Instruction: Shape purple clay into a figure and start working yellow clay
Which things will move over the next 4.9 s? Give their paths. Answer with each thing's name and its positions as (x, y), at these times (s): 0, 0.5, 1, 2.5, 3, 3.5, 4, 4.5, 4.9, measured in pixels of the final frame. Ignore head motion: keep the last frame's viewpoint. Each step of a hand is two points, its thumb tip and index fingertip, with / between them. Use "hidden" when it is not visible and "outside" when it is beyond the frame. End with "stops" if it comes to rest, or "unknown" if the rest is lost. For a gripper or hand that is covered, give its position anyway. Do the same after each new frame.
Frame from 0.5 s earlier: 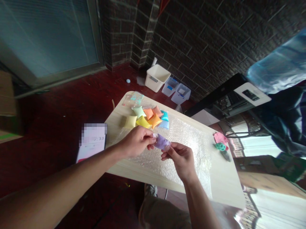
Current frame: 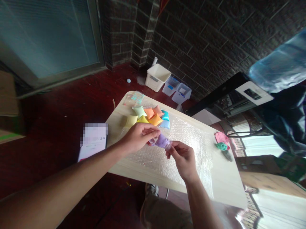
purple clay in clear wrapper: (163, 141) (162, 146) (159, 145) (164, 140) (163, 141) (169, 148) (178, 145) (177, 141) (170, 140)
left hand: (162, 133)/(161, 133) (159, 140)/(158, 137) (157, 128)/(151, 138) (162, 138)/(158, 142) (162, 140)/(156, 146) (168, 144)/(168, 143) (177, 137)/(175, 142) (179, 128)/(176, 133) (180, 132)/(172, 135)
right hand: (167, 146)/(166, 146) (166, 148)/(164, 149) (166, 146)/(165, 153) (166, 144)/(164, 148) (167, 144)/(163, 149) (168, 151)/(166, 144) (178, 149)/(174, 145) (182, 146)/(176, 143) (174, 145)/(170, 135)

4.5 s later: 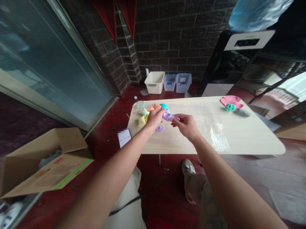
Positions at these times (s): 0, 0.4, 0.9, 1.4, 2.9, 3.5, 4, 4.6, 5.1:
purple clay in clear wrapper: (168, 117) (158, 116) (162, 121) (163, 119) (158, 117) (160, 117) (159, 118) (161, 121) (160, 121)
left hand: (166, 108)/(167, 113) (160, 109)/(161, 114) (163, 116)/(161, 118) (160, 117)/(162, 122) (153, 113)/(155, 117) (156, 114)/(158, 116) (155, 113)/(157, 119) (157, 115)/(159, 122) (155, 113)/(157, 122)
right hand: (170, 118)/(169, 118) (159, 117)/(159, 114) (165, 118)/(163, 120) (162, 116)/(163, 117) (160, 119)/(161, 119) (162, 118)/(163, 121) (161, 119)/(165, 118) (162, 120)/(159, 121) (162, 120)/(158, 121)

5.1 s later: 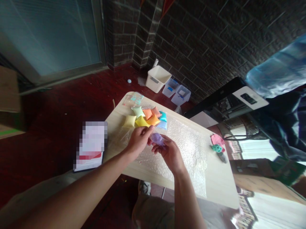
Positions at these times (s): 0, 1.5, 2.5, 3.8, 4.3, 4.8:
purple clay in clear wrapper: (157, 139) (154, 144) (161, 137) (158, 137) (156, 141) (154, 140)
right hand: (162, 140)/(156, 137) (156, 143)/(153, 143) (166, 136)/(162, 141) (163, 140)/(161, 141) (156, 147)/(156, 139) (156, 142)/(151, 144)

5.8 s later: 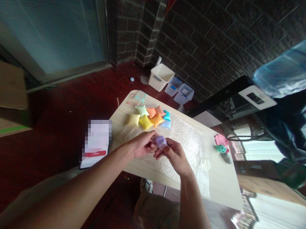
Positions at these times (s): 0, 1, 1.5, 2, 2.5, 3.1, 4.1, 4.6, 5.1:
purple clay in clear wrapper: (160, 141) (160, 141) (163, 144) (161, 140) (158, 142) (167, 133) (163, 150) (163, 149) (161, 148)
left hand: (159, 135)/(155, 139) (161, 132)/(156, 138) (164, 137)/(163, 136) (161, 131)/(160, 134) (159, 131)/(159, 134) (163, 128)/(159, 130) (164, 140)/(162, 147) (168, 145)/(166, 143) (164, 141)/(164, 146)
right hand: (161, 145)/(157, 147) (161, 147)/(158, 146) (165, 146)/(166, 140) (164, 144)/(165, 140) (158, 144)/(158, 141) (168, 138)/(167, 137) (167, 143)/(163, 140) (170, 142)/(167, 147) (166, 145)/(168, 148)

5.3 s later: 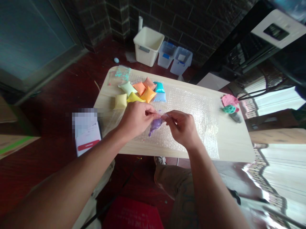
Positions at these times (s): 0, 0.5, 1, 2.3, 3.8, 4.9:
purple clay in clear wrapper: (156, 124) (158, 123) (158, 129) (155, 117) (154, 113) (154, 108)
left hand: (160, 115)/(159, 117) (158, 117)/(160, 123) (161, 124)/(161, 130) (160, 122)/(158, 112) (155, 106)/(153, 109) (158, 112)/(150, 97)
right hand: (164, 116)/(162, 122) (158, 124)/(165, 124) (157, 130)/(164, 132) (163, 120)/(163, 123) (155, 122)/(164, 123) (156, 119)/(160, 130)

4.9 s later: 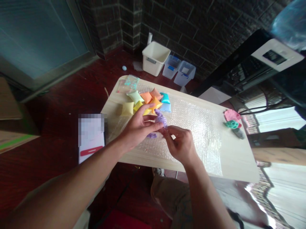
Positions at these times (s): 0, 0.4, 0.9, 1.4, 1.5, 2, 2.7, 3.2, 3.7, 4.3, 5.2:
purple clay in clear wrapper: (161, 119) (165, 119) (165, 119) (167, 123) (168, 123) (164, 120) (165, 123) (162, 122) (157, 120) (160, 123) (154, 123)
left hand: (165, 124)/(157, 107) (168, 132)/(165, 125) (167, 127)/(166, 129) (166, 136)/(162, 132) (166, 136)/(164, 132) (165, 130)/(160, 138) (164, 133)/(160, 135) (164, 135)/(161, 131) (160, 131)/(154, 133) (154, 131)/(148, 140) (158, 123)/(157, 117)
right hand: (162, 130)/(165, 141) (164, 128)/(170, 138) (164, 128)/(161, 134) (164, 135)/(170, 136) (164, 135)/(171, 136) (164, 128)/(162, 136) (162, 132)/(167, 141) (159, 133)/(167, 134) (156, 130)/(156, 133) (157, 131)/(158, 139) (156, 133)/(159, 130)

